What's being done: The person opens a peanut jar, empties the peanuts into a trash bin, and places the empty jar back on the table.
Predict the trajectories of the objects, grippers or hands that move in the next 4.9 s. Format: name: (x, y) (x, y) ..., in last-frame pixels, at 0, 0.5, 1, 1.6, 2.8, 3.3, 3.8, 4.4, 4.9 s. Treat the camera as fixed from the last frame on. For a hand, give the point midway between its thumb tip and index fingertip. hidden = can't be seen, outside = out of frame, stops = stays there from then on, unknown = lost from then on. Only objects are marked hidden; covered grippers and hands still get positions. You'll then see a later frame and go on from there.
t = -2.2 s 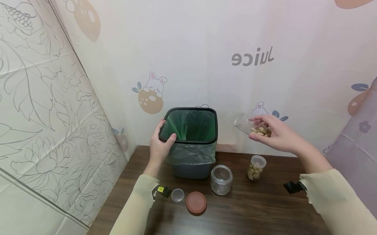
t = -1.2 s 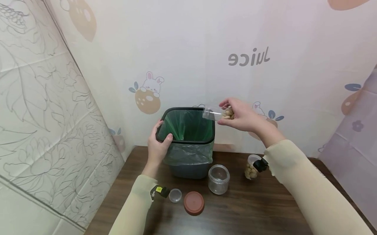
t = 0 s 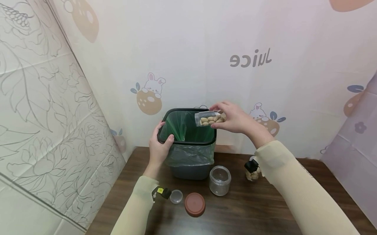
clear plastic peanut jar: (210, 118) (208, 119) (207, 120) (204, 122) (202, 122) (200, 125) (201, 123) (201, 122) (204, 120)
right hand: (217, 118) (214, 119) (213, 120) (211, 121) (207, 119) (204, 116) (205, 116) (209, 119) (215, 120)

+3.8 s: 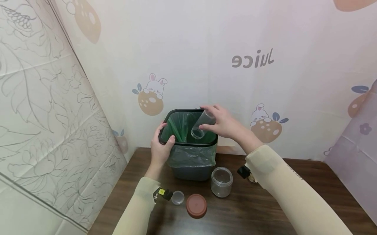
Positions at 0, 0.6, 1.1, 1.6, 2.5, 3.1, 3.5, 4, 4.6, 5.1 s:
clear plastic peanut jar: (203, 124) (202, 122) (206, 121) (216, 117) (254, 135) (262, 160) (259, 176) (250, 183) (247, 185) (246, 186)
right hand: (206, 117) (210, 119) (217, 121) (228, 119) (263, 137) (272, 162) (266, 177) (257, 185) (253, 186) (251, 189)

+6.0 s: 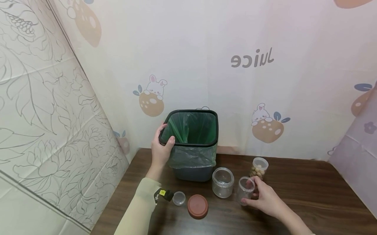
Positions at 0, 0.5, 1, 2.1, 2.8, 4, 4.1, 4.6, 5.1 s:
clear peanut jar with translucent lid: (258, 169) (258, 169) (258, 169) (258, 169) (263, 169) (266, 165) (262, 165) (249, 175) (245, 181)
right hand: (251, 194) (267, 184) (270, 165) (263, 170) (270, 167) (270, 163) (266, 165) (252, 174) (247, 180)

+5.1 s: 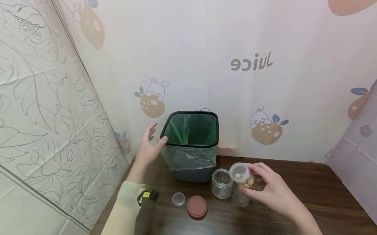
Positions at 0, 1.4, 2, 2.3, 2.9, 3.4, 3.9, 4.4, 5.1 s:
clear peanut jar with translucent lid: (245, 178) (225, 190) (225, 192) (225, 193) (224, 194) stops
left hand: (167, 130) (219, 186) (221, 191) (220, 192) (218, 192) (217, 192) (216, 193) (216, 192) (216, 189)
right hand: (246, 181) (228, 191) (226, 195) (226, 196) (227, 197) (227, 197) (225, 198) stops

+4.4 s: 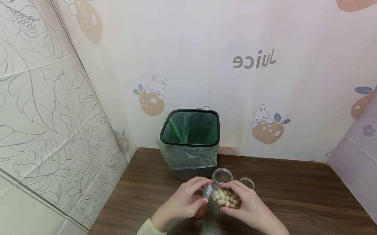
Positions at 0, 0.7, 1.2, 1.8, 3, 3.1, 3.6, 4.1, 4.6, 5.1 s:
left hand: (217, 193) (217, 189) (215, 186) (214, 190) (217, 198) stops

